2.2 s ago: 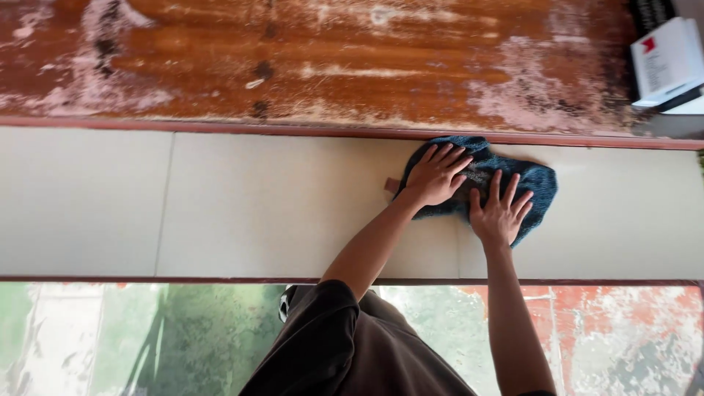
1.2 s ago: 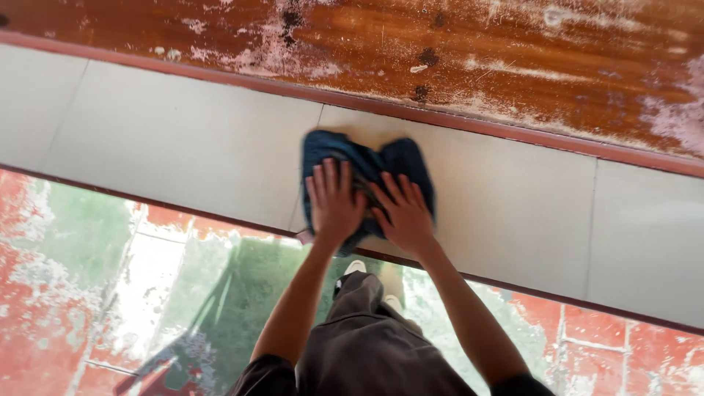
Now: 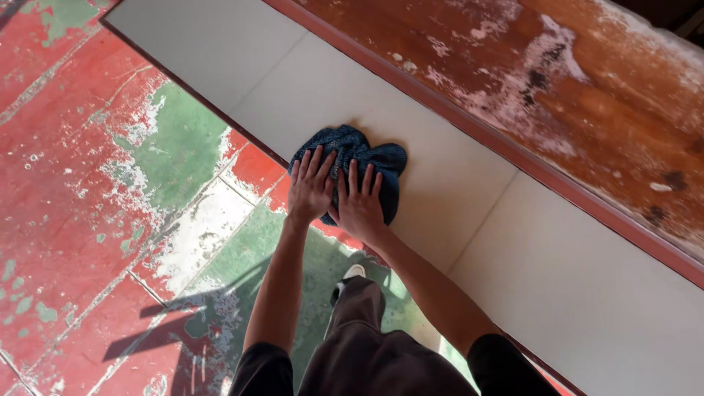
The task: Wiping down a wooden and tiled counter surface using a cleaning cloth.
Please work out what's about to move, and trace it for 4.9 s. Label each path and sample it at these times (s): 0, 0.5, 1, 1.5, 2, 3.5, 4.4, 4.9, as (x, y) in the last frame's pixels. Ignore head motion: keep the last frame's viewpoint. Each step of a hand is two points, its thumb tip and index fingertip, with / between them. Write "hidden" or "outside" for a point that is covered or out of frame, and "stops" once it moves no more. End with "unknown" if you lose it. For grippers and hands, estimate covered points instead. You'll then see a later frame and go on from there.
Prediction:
dark blue cleaning cloth: (347, 171) (310, 123) (503, 224) (512, 198) (332, 80) (302, 104) (256, 37) (240, 68)
left hand: (328, 177)/(332, 152) (301, 130)/(290, 102) (492, 231)/(499, 194) (504, 195)/(519, 174) (333, 73)/(337, 48) (287, 107)/(289, 85) (249, 51)/(235, 35) (230, 79)/(212, 62)
right hand: (330, 205)/(342, 170) (307, 151)/(313, 127) (491, 260)/(515, 237) (502, 200)/(533, 183) (324, 85)/(345, 60) (281, 135)/(294, 102) (260, 75)/(258, 49) (239, 98)/(234, 73)

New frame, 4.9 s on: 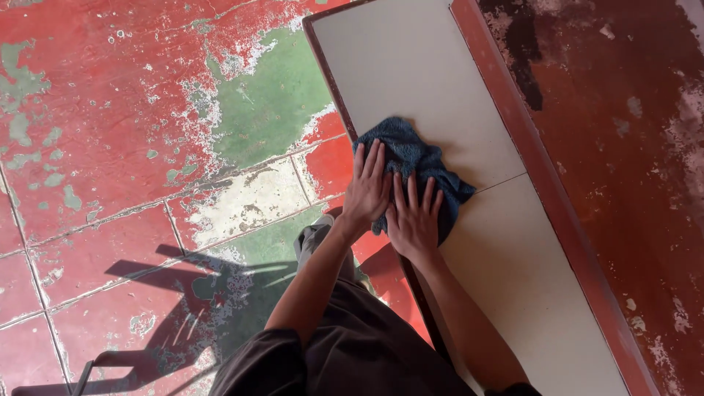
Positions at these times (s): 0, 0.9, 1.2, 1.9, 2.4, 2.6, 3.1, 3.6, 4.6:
dark blue cleaning cloth: (409, 176) (372, 40) (424, 92) (539, 273) (410, 87) (426, 81) (502, 234) (536, 347) (461, 212)
left hand: (389, 179)/(380, 148) (362, 22)/(356, 6) (417, 95)/(417, 63) (529, 266)/(555, 249) (418, 67)/(419, 41) (443, 48)/(439, 22) (520, 211)/(530, 171) (530, 351)/(567, 336) (445, 201)/(476, 199)
right hand: (389, 209)/(399, 178) (364, 46)/(371, 12) (420, 119)/(439, 87) (519, 281)/(564, 279) (404, 96)/(437, 63) (417, 97)/(440, 68) (481, 246)/(513, 234) (535, 364)/(566, 376) (449, 211)/(477, 227)

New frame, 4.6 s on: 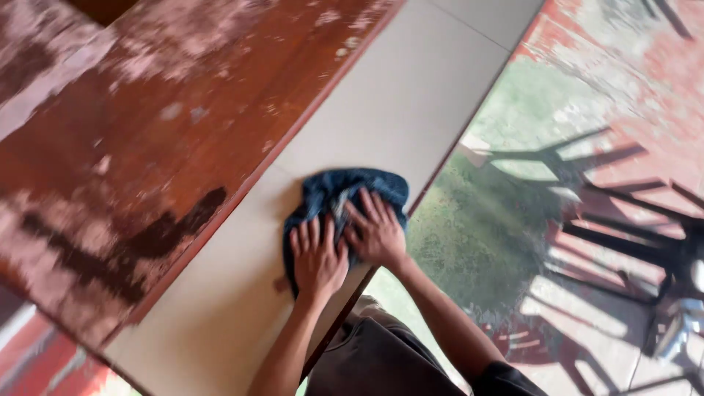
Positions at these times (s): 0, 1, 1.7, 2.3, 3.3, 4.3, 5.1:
dark blue cleaning cloth: (344, 220) (232, 357) (113, 367) outside (3, 375) outside outside
left hand: (343, 239)/(328, 214) outside/(206, 380) (88, 337)/(93, 321) outside outside outside outside
right hand: (347, 229)/(348, 199) (234, 378)/(239, 360) outside/(81, 381) outside (42, 378)/(40, 366) outside outside

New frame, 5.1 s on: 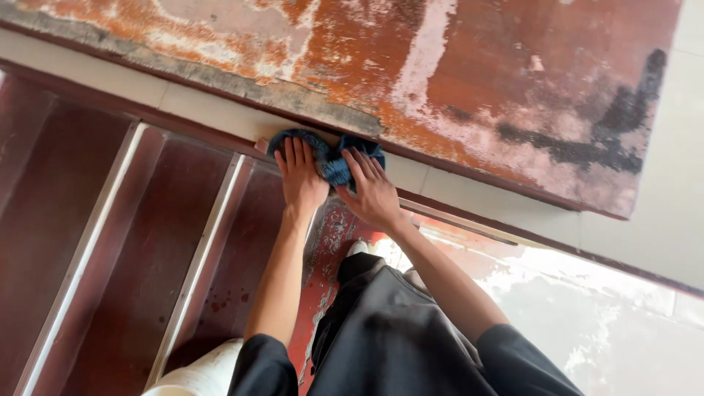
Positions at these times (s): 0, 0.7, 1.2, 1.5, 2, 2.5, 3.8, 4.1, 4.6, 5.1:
dark blue cleaning cloth: (328, 157) (570, 202) (495, 209) (405, 219) (604, 276) (641, 192) (608, 152) (614, 146) (627, 221) (607, 194)
left hand: (326, 161)/(307, 139) (569, 231)/(541, 193) (475, 217)/(462, 183) (383, 219)/(369, 194) (582, 315)/(595, 280) (630, 214)/(626, 181) (622, 161)/(621, 133) (618, 163)/(618, 134) (624, 247)/(622, 215) (620, 198)/(612, 170)
right hand: (337, 185)/(348, 146) (592, 199)/(628, 180) (493, 231)/(526, 214) (413, 243)/(435, 219) (625, 287)/(646, 270) (654, 198)/(679, 183) (624, 143)/(640, 121) (628, 139)/(648, 117) (631, 234)/(649, 204) (620, 186)/(623, 159)

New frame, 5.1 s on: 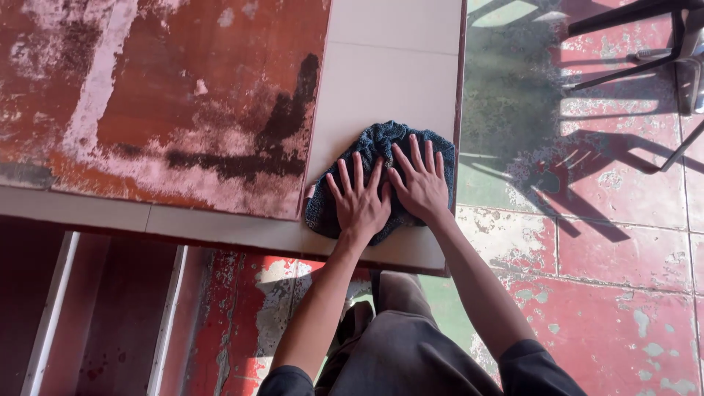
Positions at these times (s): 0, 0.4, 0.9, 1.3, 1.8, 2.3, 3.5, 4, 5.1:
dark blue cleaning cloth: (381, 179) (390, 73) (391, 73) (405, 206) (385, 208) (403, 90) outside outside (412, 2)
left hand: (389, 183)/(380, 154) (397, 74)/(385, 49) (394, 80)/(382, 56) (411, 222)/(398, 189) (402, 216)/(393, 187) (419, 82)/(398, 59) outside outside (421, 8)/(397, 28)
right hand: (392, 170)/(397, 142) (398, 65)/(400, 40) (399, 75)/(408, 46) (424, 213)/(442, 186) (410, 211)/(424, 183) (421, 80)/(431, 53) outside outside outside

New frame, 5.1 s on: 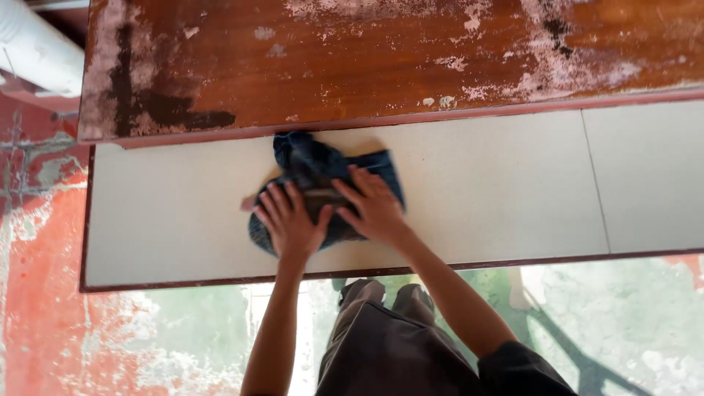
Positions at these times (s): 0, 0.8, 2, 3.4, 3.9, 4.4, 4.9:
dark blue cleaning cloth: (324, 192) (531, 199) (451, 194) outside outside (621, 164) (488, 177)
left hand: (327, 205)/(286, 181) (510, 227)/(502, 189) (449, 211)/(443, 172) outside outside (618, 174)/(617, 152) (487, 194)/(466, 179)
right hand: (339, 210)/(336, 178) (529, 202)/(557, 177) (466, 207)/(471, 183) outside outside (616, 148)/(619, 137) (481, 167)/(471, 138)

